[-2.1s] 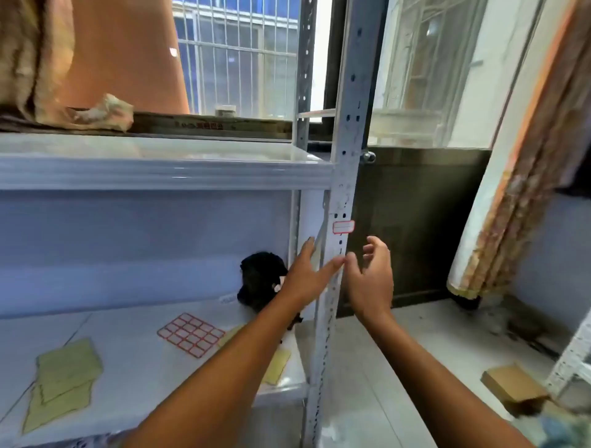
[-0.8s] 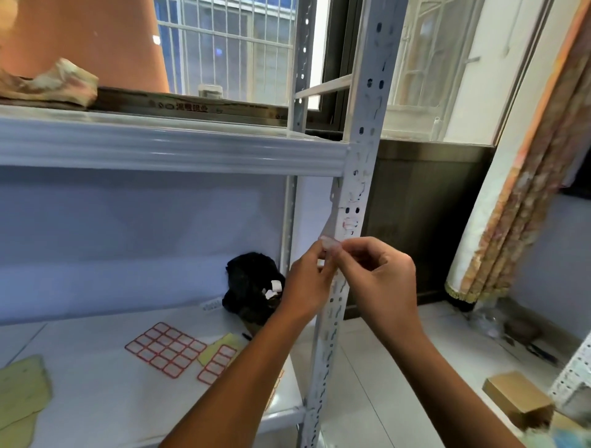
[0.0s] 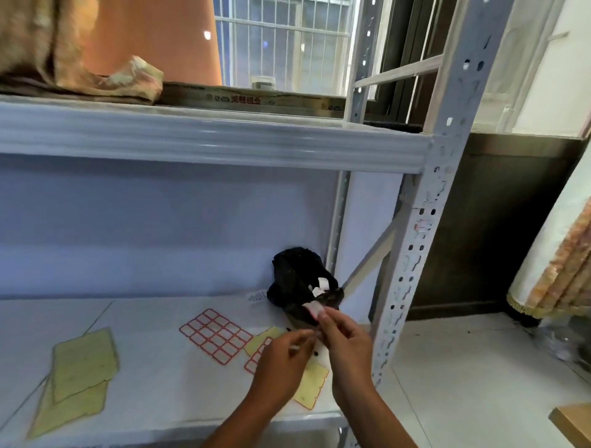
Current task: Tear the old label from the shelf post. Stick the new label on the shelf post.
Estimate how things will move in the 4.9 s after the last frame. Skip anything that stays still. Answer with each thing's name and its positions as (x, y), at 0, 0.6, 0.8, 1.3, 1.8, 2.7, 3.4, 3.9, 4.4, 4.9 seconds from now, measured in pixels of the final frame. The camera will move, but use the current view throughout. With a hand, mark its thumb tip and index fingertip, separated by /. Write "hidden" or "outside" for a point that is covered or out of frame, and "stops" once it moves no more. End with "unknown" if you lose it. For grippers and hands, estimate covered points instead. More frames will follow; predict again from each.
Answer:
left hand: (314, 335)/(321, 333) (298, 334)/(315, 325) (300, 341)/(320, 338) (396, 289)/(385, 264) (417, 265)/(406, 242) stops
right hand: (321, 314)/(322, 307) (323, 272)/(315, 277) (316, 273)/(313, 272) (431, 234)/(449, 231) (424, 225)/(432, 223) (434, 220)/(431, 217) (403, 240)/(412, 236) (411, 240)/(418, 235) (411, 248)/(419, 229) (421, 235)/(430, 218)

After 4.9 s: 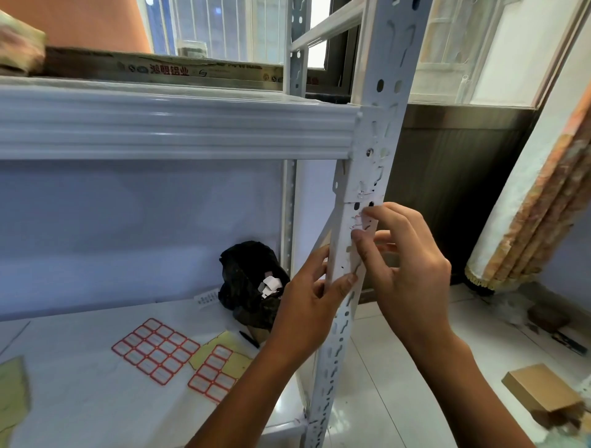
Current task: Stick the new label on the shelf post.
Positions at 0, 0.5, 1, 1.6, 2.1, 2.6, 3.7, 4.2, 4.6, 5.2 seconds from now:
right hand: (359, 234)/(370, 212) (363, 243)/(370, 220) (366, 231)/(375, 219) (381, 226)/(381, 215) (360, 205)/(347, 208) (360, 206)/(344, 206) (373, 219)/(350, 200) (352, 224)/(372, 203) (363, 216)/(372, 208) (366, 233)/(369, 223)

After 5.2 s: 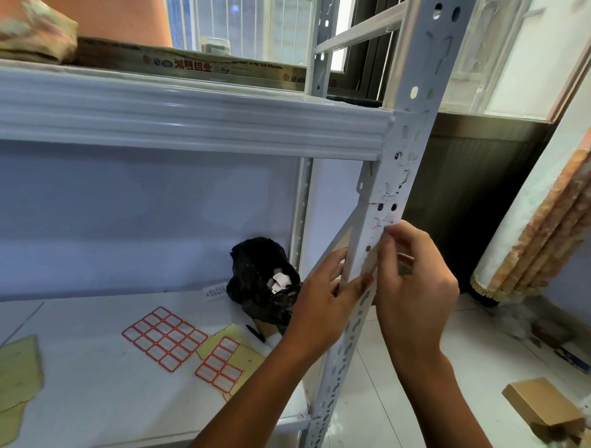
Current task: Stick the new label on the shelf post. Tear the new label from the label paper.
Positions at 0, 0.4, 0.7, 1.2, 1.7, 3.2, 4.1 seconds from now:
partly used yellow label sheet: (229, 368) (229, 368) (229, 368) (230, 364) (230, 369) (244, 395) (240, 365)
left hand: (372, 271)/(367, 248) (307, 307)/(312, 311) (240, 322)/(243, 321) (227, 358)/(213, 345) (228, 367)/(214, 346) (251, 349)/(256, 350) (189, 300)/(195, 306)
right hand: (388, 234)/(390, 224) (287, 295)/(287, 287) (267, 265)/(264, 259) (243, 364)/(256, 342) (241, 370)/(245, 357) (263, 364)/(263, 347) (256, 364)/(259, 354)

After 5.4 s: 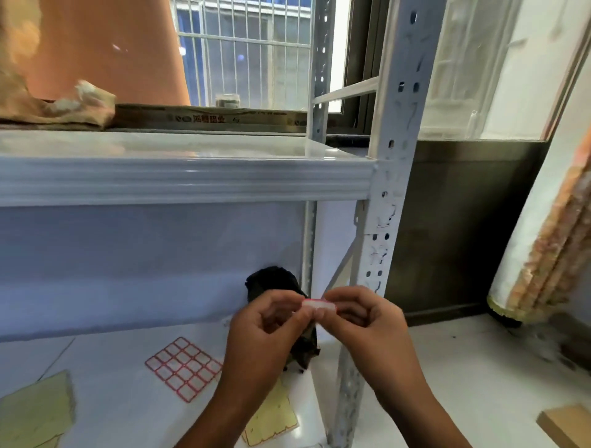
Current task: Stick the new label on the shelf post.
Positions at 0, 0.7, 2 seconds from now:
new red-bordered label: (319, 305) (387, 252) (383, 251)
left hand: (307, 309)/(305, 302) (378, 246)/(371, 244) (379, 242)/(367, 229)
right hand: (313, 313)/(321, 300) (386, 254)/(388, 249) (391, 250)/(389, 247)

